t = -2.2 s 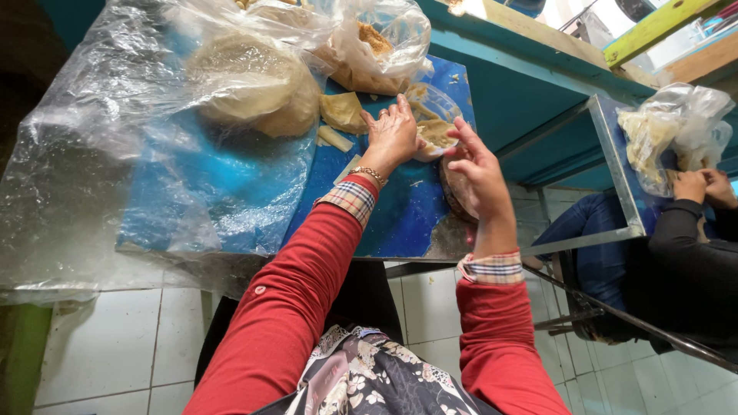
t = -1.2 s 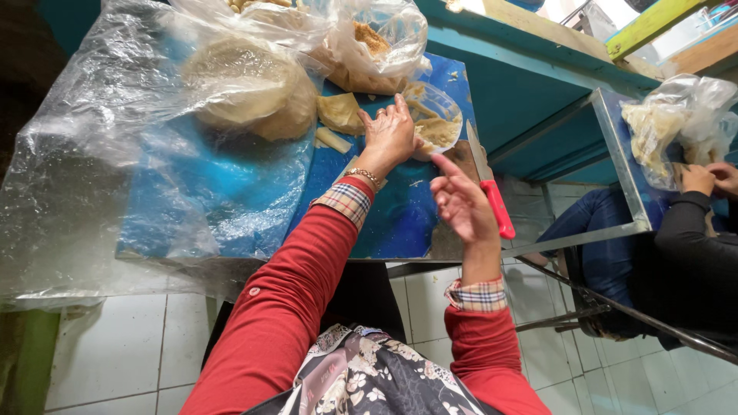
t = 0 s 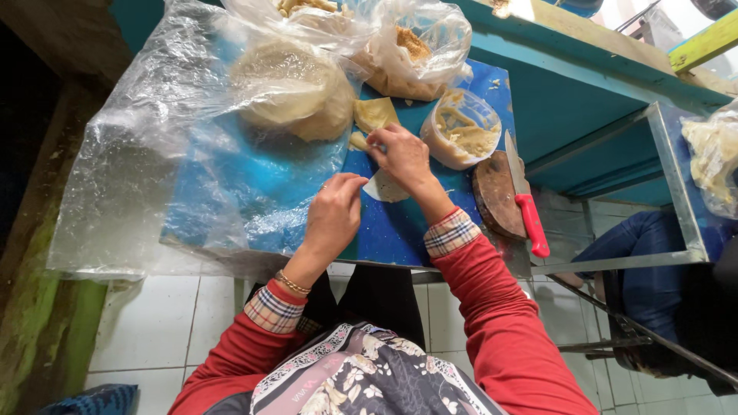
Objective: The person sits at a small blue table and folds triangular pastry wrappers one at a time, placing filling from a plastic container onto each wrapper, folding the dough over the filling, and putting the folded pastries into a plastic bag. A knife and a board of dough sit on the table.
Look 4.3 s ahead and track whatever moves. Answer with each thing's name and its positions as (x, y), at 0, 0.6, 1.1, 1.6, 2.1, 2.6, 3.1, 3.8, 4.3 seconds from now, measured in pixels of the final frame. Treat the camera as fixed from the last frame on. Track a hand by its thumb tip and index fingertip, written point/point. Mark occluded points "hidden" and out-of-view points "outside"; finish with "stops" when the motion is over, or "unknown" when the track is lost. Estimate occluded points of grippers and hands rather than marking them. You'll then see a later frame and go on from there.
small pale pastry wrapper: (360, 142) (398, 204) (408, 238) (386, 227) stops
left hand: (358, 192)/(364, 180) (385, 208)/(388, 203) (397, 234)/(404, 229) (367, 226)/(371, 219) (368, 229)/(367, 208) (371, 235)/(378, 215) (370, 238)/(373, 231) (376, 247)/(376, 241) (376, 247)/(376, 241)
right hand: (369, 146)/(372, 140) (406, 226)/(409, 198) (422, 225)/(409, 217) (388, 218)/(394, 206) (458, 164)/(462, 152) (414, 222)/(392, 205) (451, 171)/(444, 154) (414, 67)/(421, 62) (425, 52)/(431, 44)

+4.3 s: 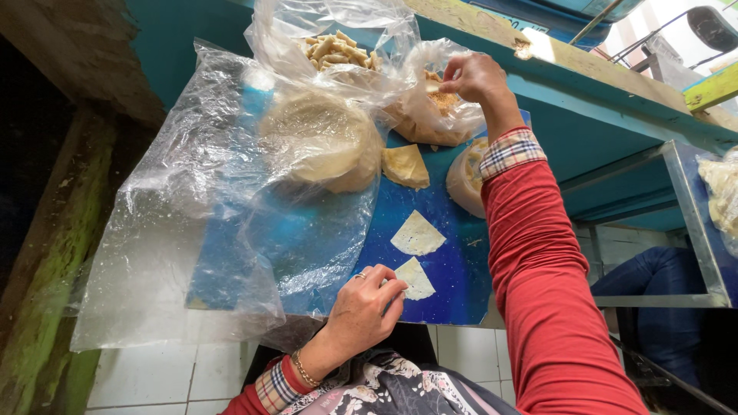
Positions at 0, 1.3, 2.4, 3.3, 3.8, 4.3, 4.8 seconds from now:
small filling scoop: (436, 88) (418, 268) (445, 245) hidden hidden hidden hidden
left hand: (400, 296)/(400, 290) (391, 280)/(403, 266) (389, 295)/(401, 270) (378, 283)/(372, 278) (379, 267)/(376, 266) (397, 277)/(400, 269) (393, 289)/(393, 276)
right hand: (444, 88)/(450, 80) (442, 266)/(438, 262) (468, 243)/(461, 241) (439, 271)/(441, 268) (420, 279)/(424, 276) (407, 291)/(414, 269) (407, 281)/(405, 271)

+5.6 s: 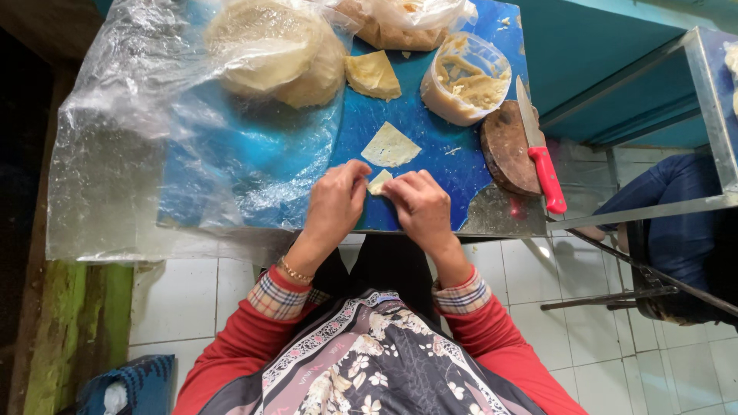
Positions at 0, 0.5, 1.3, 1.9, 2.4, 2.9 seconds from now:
small pale pastry wrapper: (379, 183) (383, 185) (386, 190) (388, 189) (399, 155) hidden
left hand: (365, 179)/(366, 172) (379, 201)/(377, 198) (380, 204)/(378, 201) (378, 190)/(377, 190) (386, 176)/(379, 170) (395, 195)/(392, 183)
right hand: (387, 191)/(386, 186) (388, 195)/(390, 191) (388, 200)/(392, 193) (394, 195)/(392, 185) (405, 152)/(399, 143) outside

